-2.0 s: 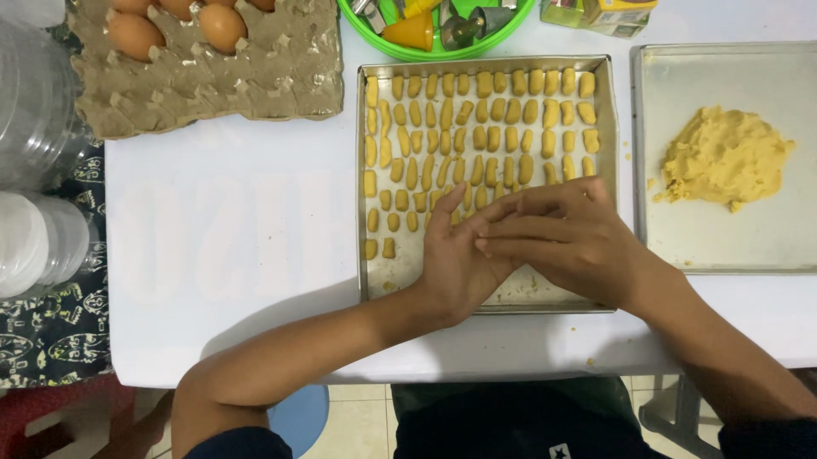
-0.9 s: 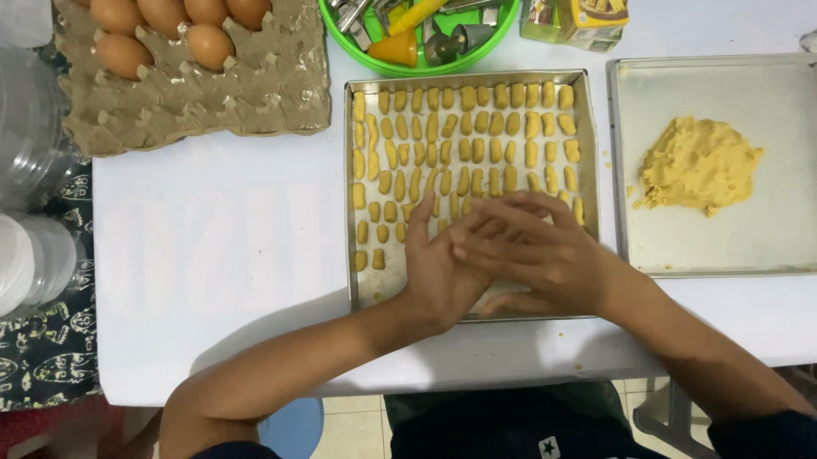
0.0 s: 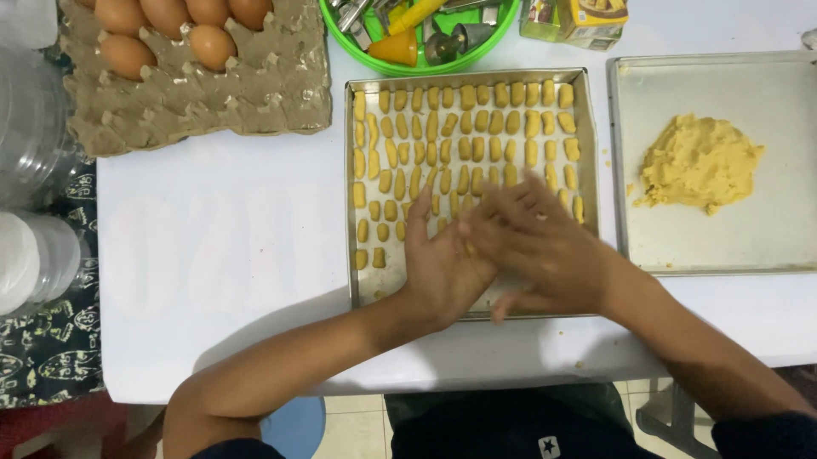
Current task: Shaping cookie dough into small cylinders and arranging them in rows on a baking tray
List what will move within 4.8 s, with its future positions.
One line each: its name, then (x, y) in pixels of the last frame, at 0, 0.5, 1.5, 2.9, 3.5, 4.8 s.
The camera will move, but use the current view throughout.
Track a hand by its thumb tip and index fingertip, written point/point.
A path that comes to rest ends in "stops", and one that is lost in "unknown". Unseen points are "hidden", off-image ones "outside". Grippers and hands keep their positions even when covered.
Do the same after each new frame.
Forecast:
left hand: (430, 187)/(521, 187) (416, 187)/(514, 182) (423, 182)/(519, 179) (415, 185)/(503, 180) stops
right hand: (488, 321)/(462, 230) (534, 343)/(477, 262) (515, 321)/(470, 236) (514, 371)/(449, 276) (492, 345)/(449, 259) (493, 359)/(449, 254)

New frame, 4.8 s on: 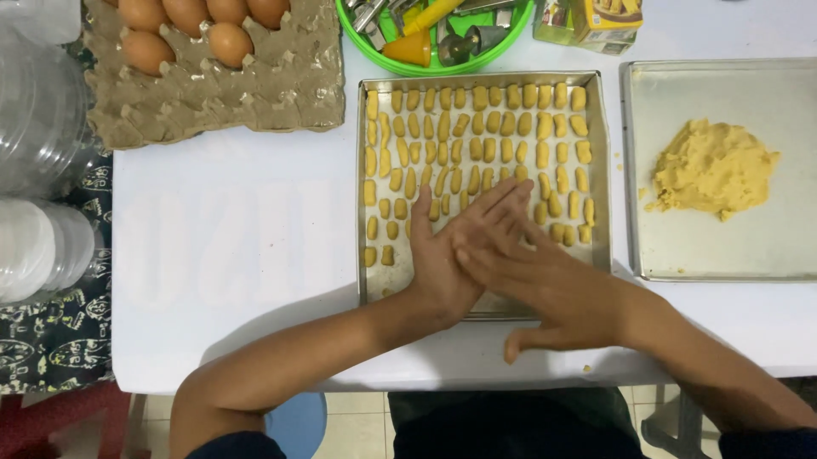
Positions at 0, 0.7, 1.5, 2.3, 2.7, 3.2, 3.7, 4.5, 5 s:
small piece of yellow dough: hidden (467, 251) (482, 256) (486, 263) (481, 258) (474, 252) (479, 261) hidden hidden
left hand: (425, 186)/(516, 178) (432, 184)/(522, 184) (451, 185)/(529, 207) (454, 186)/(540, 206) (446, 185)/(543, 203) (439, 188)/(530, 188) (445, 188)/(535, 197) (440, 184)/(542, 195) (433, 185)/(536, 191)
right hand: (500, 359)/(459, 253) (490, 302)/(474, 230) (494, 270)/(485, 246) (485, 267)/(492, 250) (485, 263)/(480, 252) (477, 277)/(476, 240) (483, 273)/(490, 254) (495, 271)/(473, 267) (493, 349)/(465, 280)

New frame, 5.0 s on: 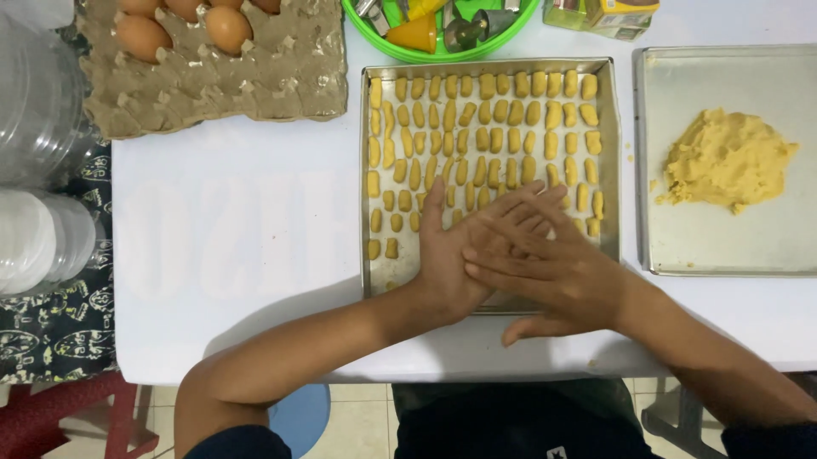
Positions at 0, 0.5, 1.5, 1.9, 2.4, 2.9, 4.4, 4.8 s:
small piece of yellow dough: hidden (497, 232) (489, 232) (489, 255) (498, 224) hidden hidden hidden
left hand: (438, 175)/(544, 182) (446, 174)/(540, 182) (480, 182)/(546, 184) (484, 194)/(542, 181) (491, 191)/(545, 181) (485, 192)/(543, 181) (486, 195)/(548, 184) (480, 191)/(537, 184)
right hand: (498, 343)/(471, 273) (526, 284)/(497, 213) (511, 316)/(483, 217) (530, 368)/(477, 282) (540, 306)/(501, 204) (545, 330)/(491, 243) (571, 370)/(479, 278) (548, 322)/(497, 229)

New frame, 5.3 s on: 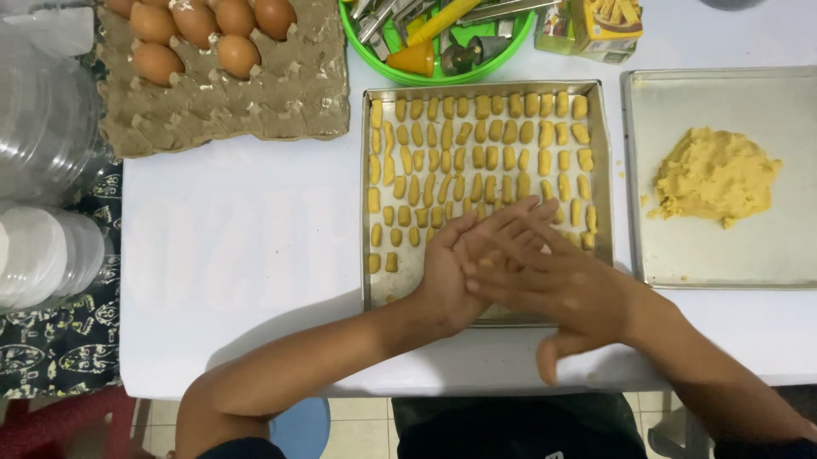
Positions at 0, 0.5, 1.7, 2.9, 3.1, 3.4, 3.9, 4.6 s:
small piece of yellow dough: (485, 264) (501, 238) (484, 275) (480, 274) (484, 247) (493, 240) (485, 266) hidden
right hand: (541, 381)/(475, 287) (554, 319)/(509, 222) (619, 408)/(485, 306) (553, 397)/(475, 298) (529, 342)/(484, 237) (530, 335)/(494, 227) (539, 388)/(484, 292) (527, 364)/(481, 284)

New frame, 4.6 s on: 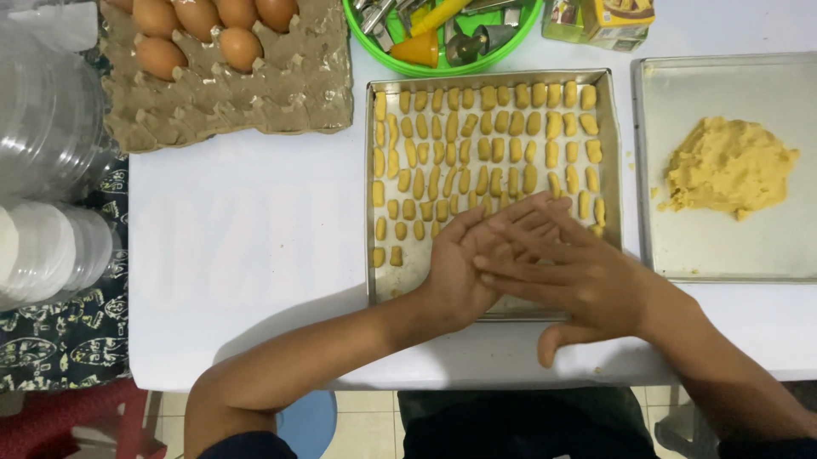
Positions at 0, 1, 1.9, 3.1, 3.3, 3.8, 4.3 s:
right hand: (534, 360)/(487, 279) (542, 374)/(485, 290) (511, 352)/(490, 256) (516, 313)/(493, 234) (516, 314)/(489, 242) (514, 319)/(485, 250) (515, 320)/(487, 249)

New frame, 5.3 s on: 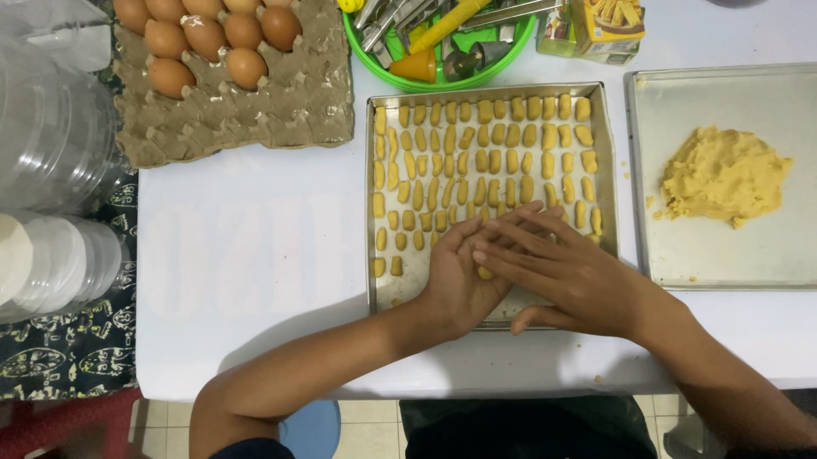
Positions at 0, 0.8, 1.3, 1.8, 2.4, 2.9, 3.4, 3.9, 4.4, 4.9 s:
small piece of yellow dough: (485, 272) (486, 272) (487, 272) (487, 270) (492, 276) (510, 274) (510, 274) (509, 273) (509, 272) hidden
right hand: (507, 332)/(480, 255) (511, 331)/(481, 258) (502, 302)/(488, 252) (507, 268)/(505, 246) (493, 282)/(504, 271) (500, 281)/(503, 261) (510, 269)/(497, 258) (509, 272)/(491, 258) (500, 282)/(500, 260) (512, 264)/(496, 260)

